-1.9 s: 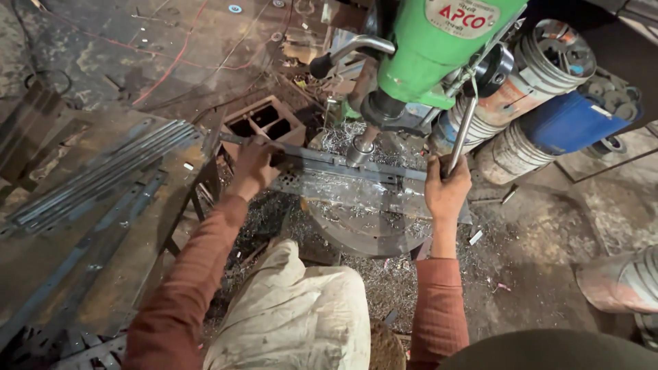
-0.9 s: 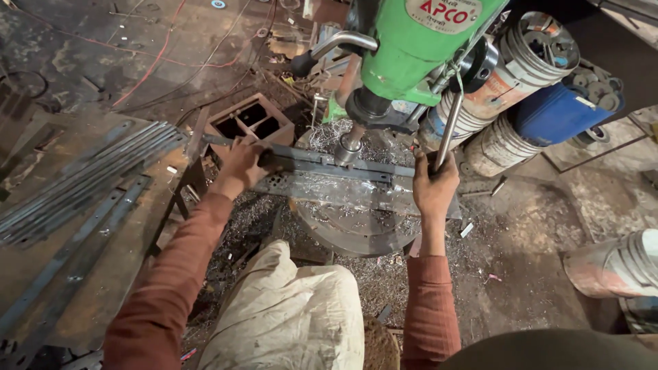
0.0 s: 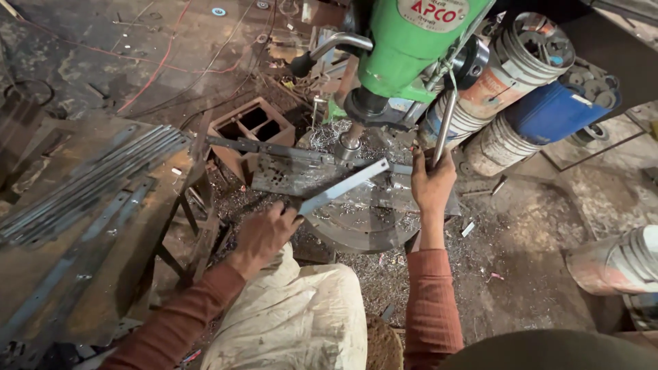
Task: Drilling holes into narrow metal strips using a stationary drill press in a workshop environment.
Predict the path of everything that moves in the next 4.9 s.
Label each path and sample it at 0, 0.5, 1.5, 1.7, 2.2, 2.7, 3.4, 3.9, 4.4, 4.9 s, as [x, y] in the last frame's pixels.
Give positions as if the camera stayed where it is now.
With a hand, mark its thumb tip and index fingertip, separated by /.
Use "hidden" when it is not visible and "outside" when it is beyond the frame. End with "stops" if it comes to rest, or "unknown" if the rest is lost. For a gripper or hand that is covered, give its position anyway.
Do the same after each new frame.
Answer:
narrow flat metal strip: [332, 192] [326, 222] [298, 182] [301, 172] [319, 170] [321, 171] [279, 166] stops
steel drill press feed lever: [446, 122] [446, 128] [448, 128] [447, 128] [446, 127] [445, 129] stops
left hand: [300, 222]/[290, 215] [290, 243]/[288, 227] [250, 191]/[243, 180] [250, 170]/[243, 157] [261, 163]/[269, 153] [271, 165]/[280, 152] [290, 176]/[284, 164] [296, 176]/[288, 160] [296, 178]/[288, 160] [297, 177]/[293, 158]

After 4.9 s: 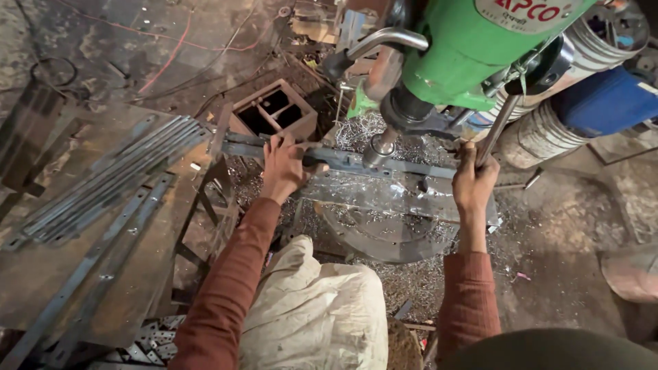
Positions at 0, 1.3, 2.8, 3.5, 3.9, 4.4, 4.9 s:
steel drill press feed lever: [497, 127] [482, 137] [469, 136] [469, 139] [467, 140] [466, 142] [492, 142]
right hand: [471, 141]/[458, 156] [464, 133]/[462, 132] [448, 126]/[470, 120] [469, 121]/[469, 124] [466, 119]/[473, 116] [464, 110]/[471, 109] [465, 152]/[467, 155]

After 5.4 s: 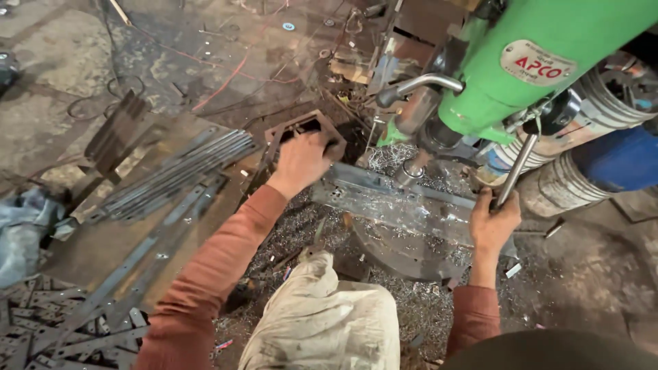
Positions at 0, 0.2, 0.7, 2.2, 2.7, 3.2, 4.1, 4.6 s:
narrow flat metal strip: [334, 172] [345, 171] [368, 177] [381, 181] [376, 185] [371, 187] stops
steel drill press feed lever: [516, 170] [518, 166] [518, 164] [520, 166] [518, 168] [514, 170] [510, 170] [503, 168]
left hand: [338, 147]/[334, 142] [351, 153]/[350, 147] [298, 165]/[298, 151] [334, 174]/[329, 157] [323, 172]/[320, 159] [336, 184]/[325, 166] [335, 190]/[326, 170] [334, 189]/[327, 168]
right hand: [489, 187]/[493, 193] [490, 186]/[494, 193] [490, 184]/[497, 182] [489, 186]/[493, 187] [488, 181]/[489, 182] [489, 176]/[488, 178] [485, 166]/[495, 158] [482, 158]/[495, 151]

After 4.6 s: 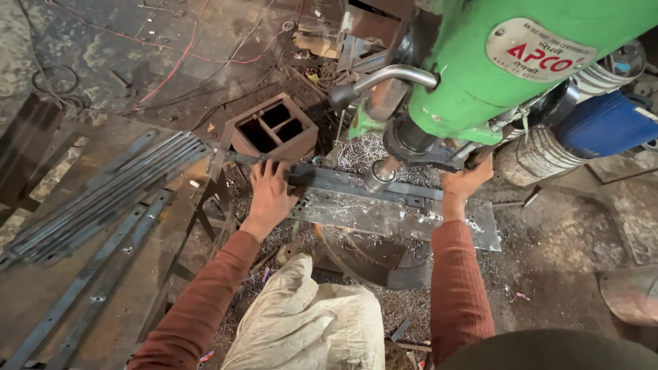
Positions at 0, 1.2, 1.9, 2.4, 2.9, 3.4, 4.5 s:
narrow flat metal strip: [339, 186] [338, 188] [338, 189] [339, 189] [343, 187] [345, 202] [321, 221]
steel drill press feed lever: [481, 152] [467, 156] [465, 158] [465, 159] [491, 165] [495, 160] [495, 150]
left hand: [302, 188]/[291, 166] [307, 190]/[298, 166] [306, 190]/[305, 168] [306, 189]/[306, 168] [306, 187]/[300, 164] [293, 204]/[282, 176] [263, 249]/[254, 228]
right hand: [458, 143]/[472, 133] [464, 138]/[468, 138] [465, 134]/[465, 136] [467, 120]/[469, 116] [464, 185]/[469, 187] [468, 186]/[474, 190] [463, 178]/[472, 180]

